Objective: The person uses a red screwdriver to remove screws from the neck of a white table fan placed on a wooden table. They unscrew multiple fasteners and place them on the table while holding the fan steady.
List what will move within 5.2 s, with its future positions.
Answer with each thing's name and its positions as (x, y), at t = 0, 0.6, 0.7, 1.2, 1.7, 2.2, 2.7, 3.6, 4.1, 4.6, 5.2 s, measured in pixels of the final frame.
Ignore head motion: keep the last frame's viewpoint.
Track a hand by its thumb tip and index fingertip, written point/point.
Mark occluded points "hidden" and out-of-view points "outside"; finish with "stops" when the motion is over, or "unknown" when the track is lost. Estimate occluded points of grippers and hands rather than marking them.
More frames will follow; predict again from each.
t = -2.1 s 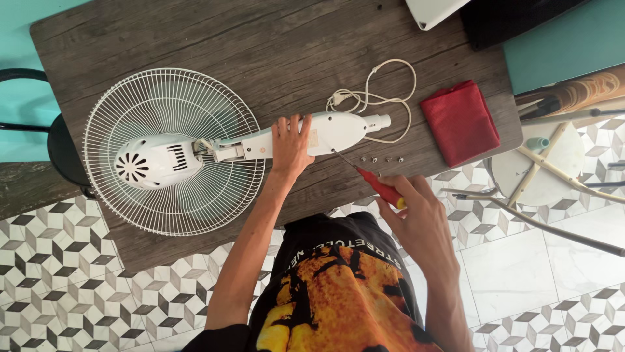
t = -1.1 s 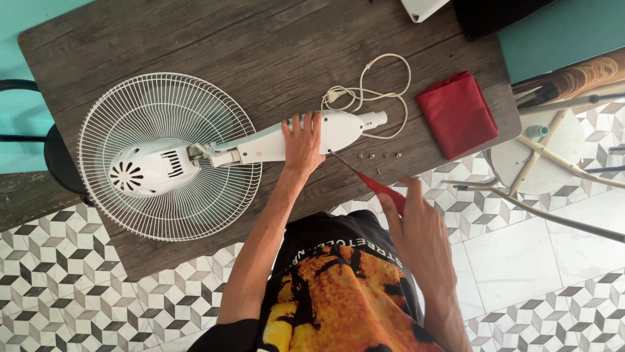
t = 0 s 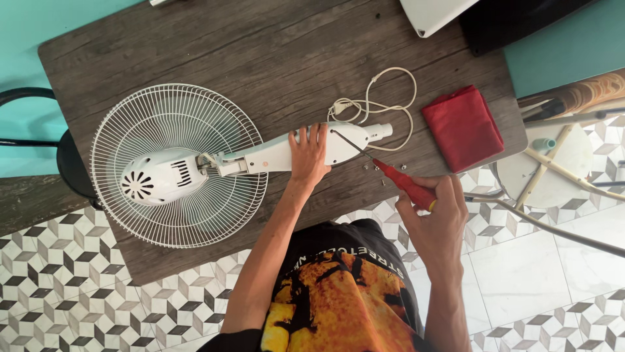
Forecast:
red screwdriver: (390, 172) (381, 169) (382, 168) (380, 169) (384, 164) (385, 159) (376, 143) (381, 147) (383, 154) (384, 162) (387, 163)
right hand: (403, 193)/(417, 183) (395, 174)/(411, 178) (397, 173)/(413, 179) (386, 191)/(397, 172) (391, 173)/(400, 164) (393, 182)/(397, 158) (370, 145)/(396, 136) (402, 146)/(416, 145) (406, 159)/(424, 162) (400, 169)/(436, 146) (405, 178)/(436, 145)

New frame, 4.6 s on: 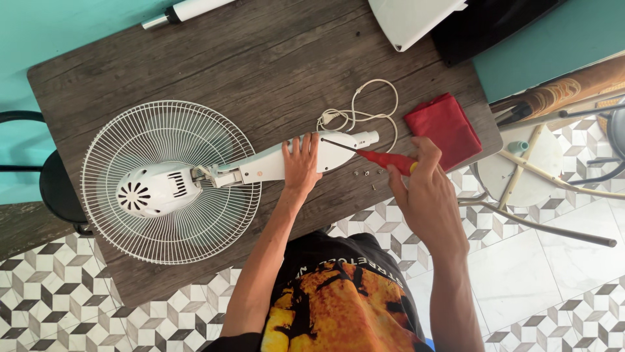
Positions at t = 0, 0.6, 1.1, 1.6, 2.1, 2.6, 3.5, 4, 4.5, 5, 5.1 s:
right hand: (389, 162)/(419, 140) (394, 173)/(420, 140) (402, 164)/(413, 167) (396, 168)/(409, 162) (389, 165)/(402, 144) (397, 166)/(414, 148) (400, 166)/(420, 152) (407, 167)/(416, 173) (397, 177)/(418, 165) (385, 182)/(420, 158) (401, 174)/(410, 169)

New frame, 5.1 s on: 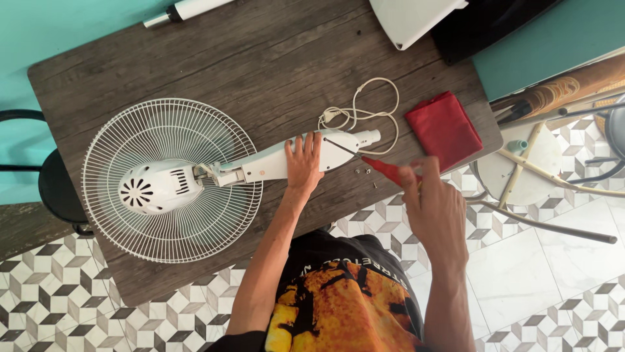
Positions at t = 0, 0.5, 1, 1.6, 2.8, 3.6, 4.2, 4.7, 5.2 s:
red screwdriver: (377, 165) (379, 163) (378, 162) (379, 162) (380, 167) (373, 109) (358, 107) (353, 97) (357, 96)
left hand: (321, 171)/(317, 133) (321, 170)/(317, 132) (321, 169)/(317, 131) (320, 169)/(317, 131) (328, 171)/(319, 127) (370, 119)/(378, 83) (359, 124)/(364, 96) (359, 112)/(353, 89) (354, 110)/(357, 91)
right hand: (404, 172)/(413, 167) (395, 182)/(419, 155) (399, 173)/(413, 169) (401, 173)/(416, 163) (395, 192)/(416, 160) (375, 124)/(392, 70) (365, 118)/(370, 74) (350, 99)/(368, 75) (352, 103)/(360, 65)

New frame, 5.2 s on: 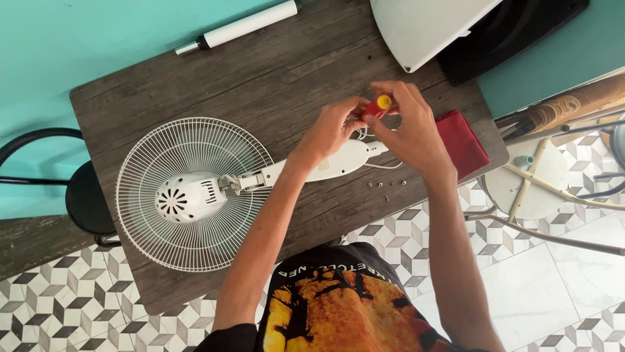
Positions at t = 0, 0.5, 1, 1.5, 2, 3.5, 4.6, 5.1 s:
red screwdriver: (371, 110) (370, 109) (373, 101) (376, 99) (373, 104) (383, 106) (387, 111) (390, 108)
left hand: (368, 124)/(371, 107) (370, 119)/(374, 100) (376, 117)/(366, 102) (375, 116)/(373, 102) (372, 122)/(373, 104) (343, 187)/(330, 150) stops
right hand: (366, 117)/(375, 83) (375, 115)/(387, 60) (372, 102)/(376, 66) (372, 106)/(373, 68) (384, 104)/(379, 77) (390, 109)/(395, 72) (398, 117)/(419, 72) (391, 107)/(412, 69)

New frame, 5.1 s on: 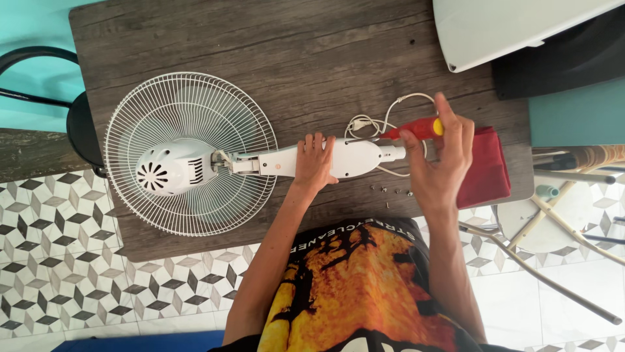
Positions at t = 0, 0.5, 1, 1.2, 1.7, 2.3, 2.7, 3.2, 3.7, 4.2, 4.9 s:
red screwdriver: (400, 133) (399, 135) (402, 138) (398, 139) (397, 145) (398, 144) (403, 144) (406, 149) (405, 202) (382, 247) (354, 255)
left hand: (335, 182)/(330, 140) (335, 182)/(330, 140) (335, 181)/(330, 139) (334, 181)/(329, 139) (334, 181)/(330, 139) (341, 179)/(342, 132) (341, 178)/(342, 137) (340, 177)/(343, 139) (340, 180)/(346, 144) (332, 193)/(342, 161) (331, 192)/(341, 167)
right hand: (402, 130)/(440, 95) (407, 132)/(436, 107) (410, 139)/(438, 114) (406, 140)/(433, 105) (402, 141)/(424, 120) (407, 145)/(428, 130) (408, 152)/(445, 111) (416, 150)/(432, 145) (415, 229)/(421, 193) (408, 266)/(379, 266) (363, 281)/(359, 285)

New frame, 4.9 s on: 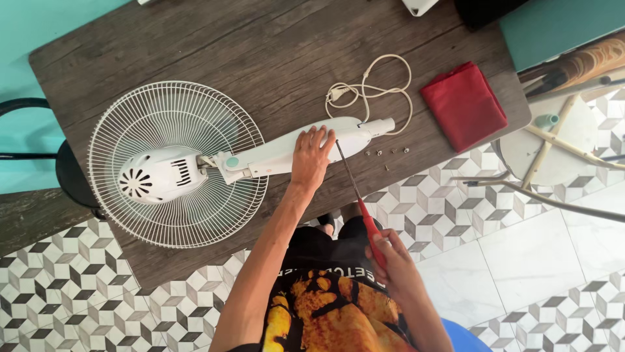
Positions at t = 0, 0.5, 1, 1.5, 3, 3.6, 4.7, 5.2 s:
right hand: (379, 235)/(376, 241) (390, 239)/(376, 233) (370, 239)/(380, 230) (382, 234)/(365, 232) (383, 235)/(372, 237) (381, 232)/(360, 234) (370, 232)/(381, 226) (375, 232)/(361, 232)

